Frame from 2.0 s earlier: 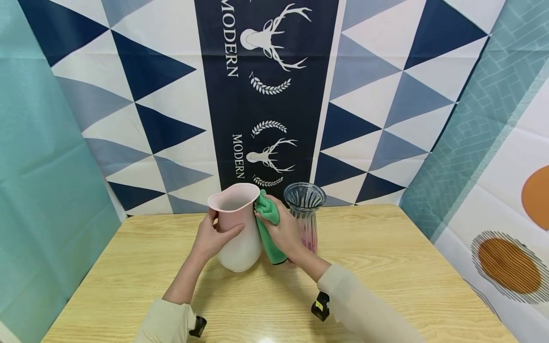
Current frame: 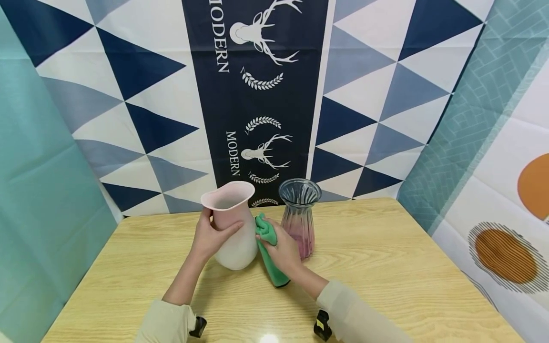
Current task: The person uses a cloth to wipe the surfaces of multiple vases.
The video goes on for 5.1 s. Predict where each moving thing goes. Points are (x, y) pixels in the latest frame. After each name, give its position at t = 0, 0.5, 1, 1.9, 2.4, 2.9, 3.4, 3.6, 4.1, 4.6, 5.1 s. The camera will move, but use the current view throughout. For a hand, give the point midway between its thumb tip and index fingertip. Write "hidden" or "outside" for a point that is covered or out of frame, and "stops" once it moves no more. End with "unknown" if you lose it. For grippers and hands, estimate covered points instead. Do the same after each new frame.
green cleaning cloth: (270, 250) (269, 242) (265, 224) (262, 230) (266, 238) (269, 249) (270, 250) (269, 248) (265, 233) stops
right hand: (269, 228) (269, 219) (265, 203) (259, 208) (263, 217) (267, 227) (267, 228) (268, 226) (264, 212) (257, 210) (259, 213)

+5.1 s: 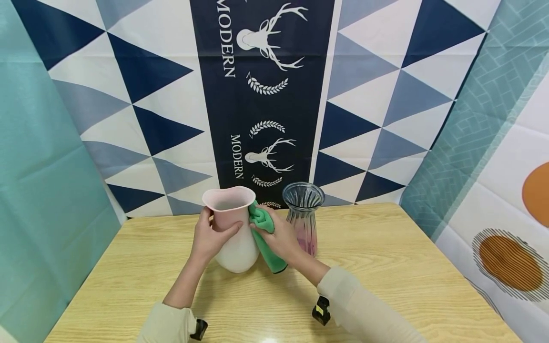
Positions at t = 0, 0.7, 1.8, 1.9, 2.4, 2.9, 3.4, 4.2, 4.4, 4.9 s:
green cleaning cloth: (267, 237) (271, 253) (265, 232) (264, 233) (264, 235) (268, 244) (273, 255) (283, 252) (288, 252) (307, 254)
left hand: (239, 213) (240, 212) (240, 213) (240, 212) (240, 212) (240, 213) (238, 214) (233, 222) (235, 225) (249, 231)
right hand: (263, 216) (268, 231) (263, 210) (261, 210) (260, 212) (265, 222) (269, 233) (279, 231) (285, 231) (305, 231)

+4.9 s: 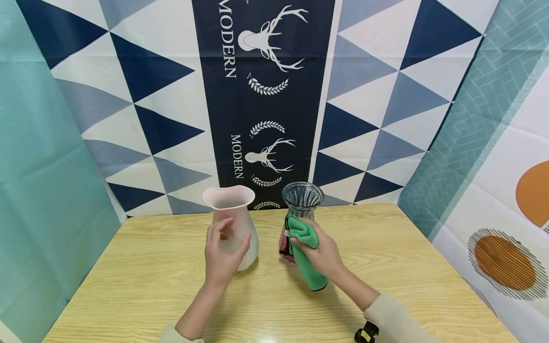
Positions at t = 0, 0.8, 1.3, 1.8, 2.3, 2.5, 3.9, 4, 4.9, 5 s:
green cleaning cloth: (306, 252) (339, 245) (339, 238) (331, 235) (328, 236) (327, 237) (324, 248) (324, 250) (329, 254) (330, 248)
left hand: (249, 230) (282, 229) (290, 220) (299, 212) (302, 211) stops
right hand: (304, 230) (342, 224) (343, 216) (334, 212) (330, 212) (330, 212) (325, 224) (325, 227) (330, 229) (331, 224)

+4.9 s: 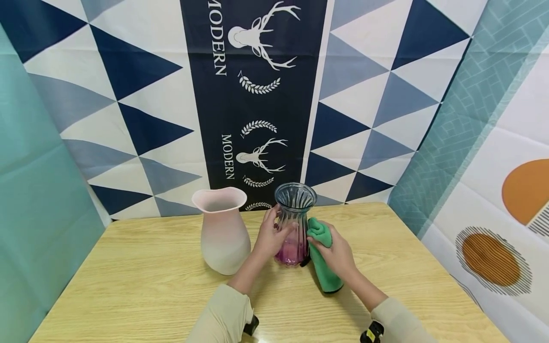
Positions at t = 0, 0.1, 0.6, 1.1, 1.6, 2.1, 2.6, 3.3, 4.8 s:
green cleaning cloth: (323, 255) (323, 249) (321, 234) (319, 239) (320, 246) (323, 256) (324, 255) (322, 234) (322, 250)
right hand: (323, 230) (324, 225) (324, 210) (319, 214) (319, 224) (319, 233) (321, 232) (324, 211) (319, 227)

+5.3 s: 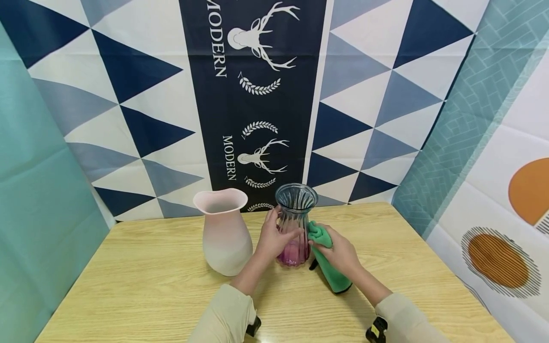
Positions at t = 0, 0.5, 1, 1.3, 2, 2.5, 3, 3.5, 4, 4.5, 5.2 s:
green cleaning cloth: (327, 257) (327, 239) (327, 233) (324, 236) (324, 246) (326, 254) (326, 256) (327, 254) (328, 240) (326, 237) (323, 240)
right hand: (322, 233) (327, 215) (327, 208) (324, 211) (322, 221) (322, 231) (322, 234) (324, 231) (328, 218) (327, 213) (323, 215)

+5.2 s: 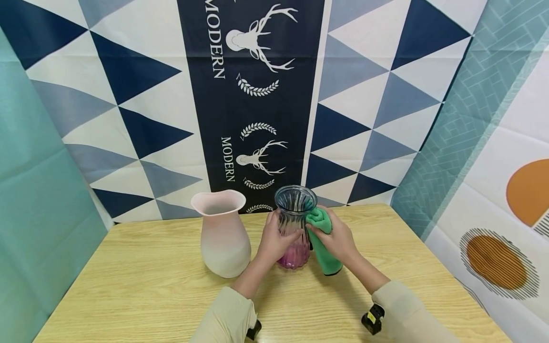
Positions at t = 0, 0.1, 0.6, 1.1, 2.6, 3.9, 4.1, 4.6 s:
green cleaning cloth: (322, 241) (322, 242) (322, 246) (324, 253) (324, 237) (321, 242) (321, 245) (323, 250)
right hand: (322, 216) (322, 217) (322, 222) (322, 230) (325, 214) (322, 217) (322, 221) (321, 228)

